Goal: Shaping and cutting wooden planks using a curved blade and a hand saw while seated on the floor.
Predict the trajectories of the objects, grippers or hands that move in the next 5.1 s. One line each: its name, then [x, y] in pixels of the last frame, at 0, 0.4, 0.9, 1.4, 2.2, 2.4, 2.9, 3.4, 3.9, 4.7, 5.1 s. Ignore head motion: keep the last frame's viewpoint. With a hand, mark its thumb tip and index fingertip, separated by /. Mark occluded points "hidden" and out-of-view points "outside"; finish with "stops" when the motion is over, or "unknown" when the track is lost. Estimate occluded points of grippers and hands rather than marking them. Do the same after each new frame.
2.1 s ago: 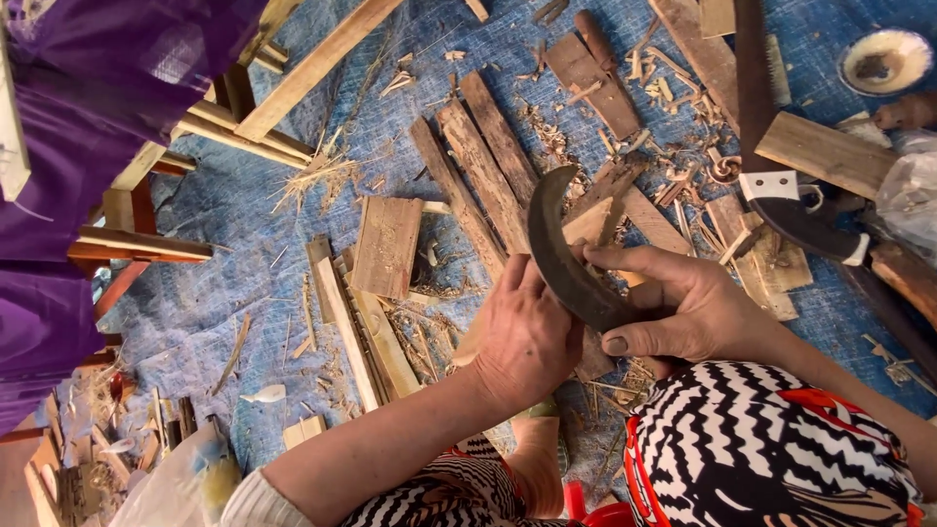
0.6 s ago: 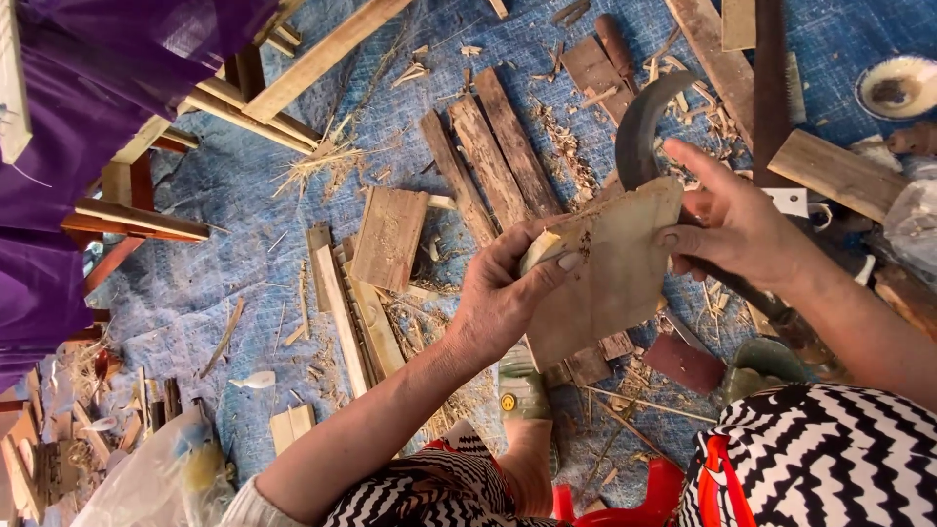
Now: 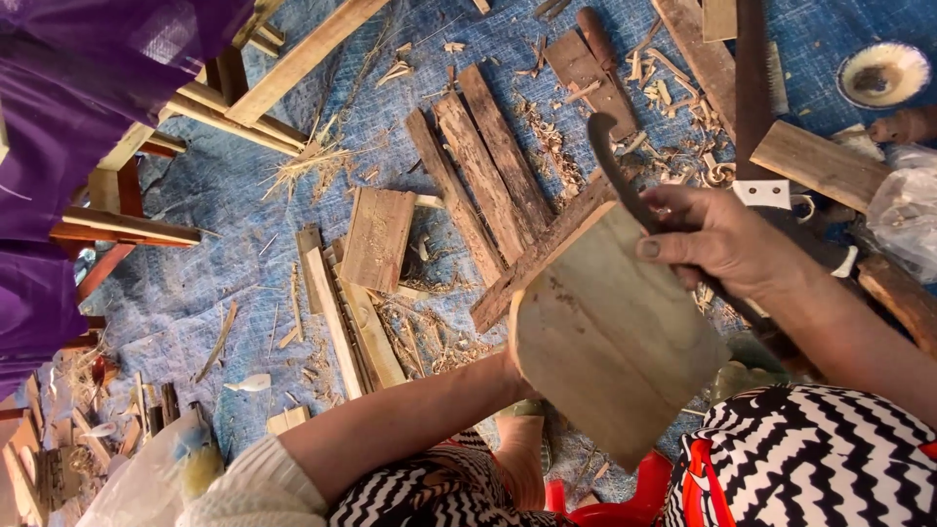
curved sickle with wooden handle: [659, 234] [590, 238] [625, 279] [617, 304] [614, 308] [613, 306] [604, 302] [613, 301] [611, 296] [604, 304] [613, 299]
wide light wooden board with cut corners: [615, 329] [592, 344] [529, 279] [517, 289] [509, 291] [509, 289] [507, 290] [525, 297] [524, 293] [517, 292] [540, 318]
left hand: [572, 269]/[590, 251] [568, 241]/[578, 246] [488, 187]/[491, 198] [501, 186]/[508, 214] [511, 182]/[509, 230] [517, 184]/[512, 234] [518, 184]/[519, 214] [509, 202]/[512, 238] [509, 194]/[513, 237] [517, 187]/[523, 199] [527, 206]/[523, 260]
right hand: [649, 251]/[638, 230] [592, 269]/[590, 221] [636, 297]/[595, 209] [624, 344]/[597, 224] [621, 355]/[594, 231] [620, 355]/[586, 236] [622, 351]/[590, 242] [627, 349]/[602, 260] [618, 333]/[602, 230] [618, 352]/[589, 239] [626, 348]/[597, 255]

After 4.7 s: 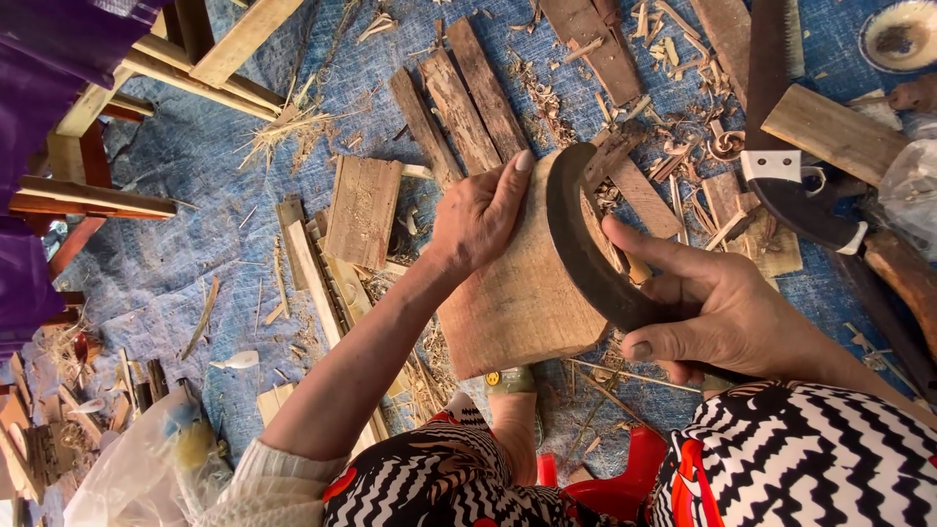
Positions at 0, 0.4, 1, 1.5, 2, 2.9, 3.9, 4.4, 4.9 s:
curved sickle with wooden handle: [630, 307] [641, 303] [681, 202] [631, 205] [673, 257] [673, 257] [716, 251] [687, 232] [528, 249]
wide light wooden board with cut corners: [520, 278] [545, 306] [504, 291] [478, 304] [501, 324] [513, 309] [501, 265] [447, 272] [484, 285]
left hand: [523, 163]/[525, 172] [532, 182]/[525, 241] [481, 205]/[500, 235] [436, 228]/[463, 254] [443, 269]/[467, 280] [456, 246]/[479, 263] [506, 259]/[498, 231] [492, 235]/[490, 229] [535, 257]/[523, 251]
right hand: [639, 355]/[606, 225] [649, 352]/[617, 246] [676, 223]/[679, 138] [627, 222]/[635, 176] [596, 89]/[569, 66] [501, 243]/[519, 237] [728, 268]/[733, 226] [724, 262]/[702, 216] [553, 270]/[575, 266]

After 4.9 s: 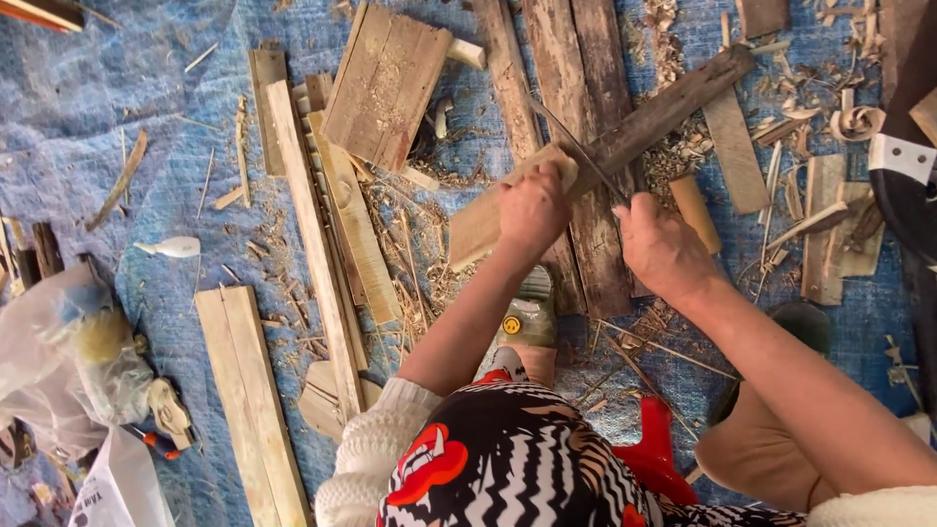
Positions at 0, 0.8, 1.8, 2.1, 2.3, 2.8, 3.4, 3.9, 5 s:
curved sickle with wooden handle: [615, 193] [603, 166] [590, 176] [592, 172] [590, 170] [587, 166] [578, 174] stops
wide light wooden board with cut corners: [495, 212] [478, 214] [477, 221] [478, 225] [480, 223] [477, 223] [475, 225] stops
left hand: [562, 190]/[547, 180] [561, 179]/[543, 172] [560, 180]/[545, 174] [556, 181]/[544, 175] [558, 178]/[547, 174] [546, 175]/[542, 176] [549, 177]/[545, 174] [540, 175]/[533, 173] [538, 175]/[529, 177]
right hand: [613, 218]/[635, 216] [608, 196]/[633, 200] [600, 198]/[620, 198] [603, 194]/[624, 198] [599, 196]/[620, 197] [592, 192]/[613, 195] [591, 198]/[608, 198] [589, 194]/[607, 197] [594, 200]/[613, 191]

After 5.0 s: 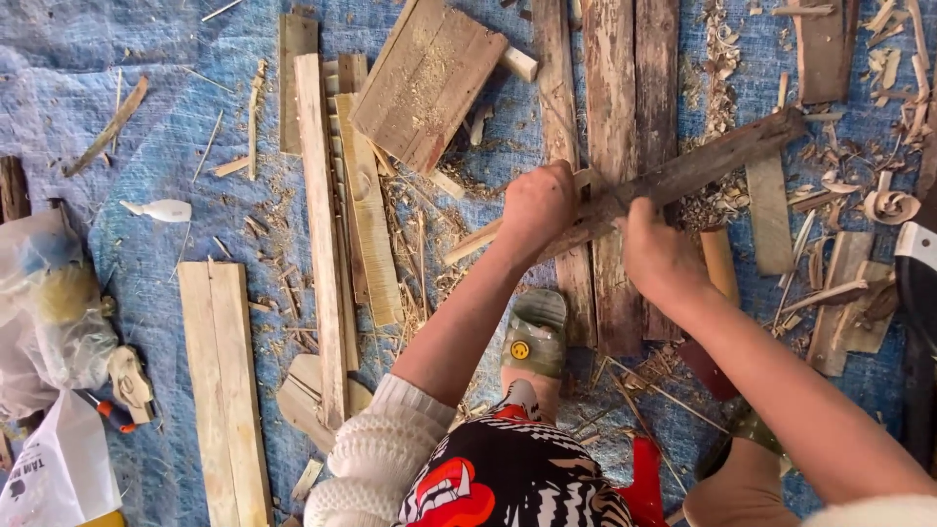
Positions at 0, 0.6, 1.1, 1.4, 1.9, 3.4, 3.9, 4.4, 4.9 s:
curved sickle with wooden handle: [618, 202] [614, 207] [646, 245] [679, 224] [676, 222] [693, 205] [694, 193] [692, 194] [702, 195]
wide light wooden board with cut corners: [490, 231] [491, 233] [486, 231] [486, 240] [512, 216] [638, 168] stops
left hand: [564, 187]/[554, 187] [574, 189]/[557, 184] [570, 197]/[551, 191] [576, 214]/[548, 205] [505, 234]/[508, 210] [638, 181]/[623, 175] [643, 173]/[618, 167] [631, 175]/[604, 175] [626, 177]/[607, 176]
right hand: [624, 223]/[641, 216] [622, 222]/[635, 219] [645, 280]/[662, 240] [701, 259]/[717, 247] [707, 259]/[717, 232] [712, 256]/[716, 214] [713, 256]/[723, 210] [714, 257]/[724, 211] [721, 261]/[734, 215]

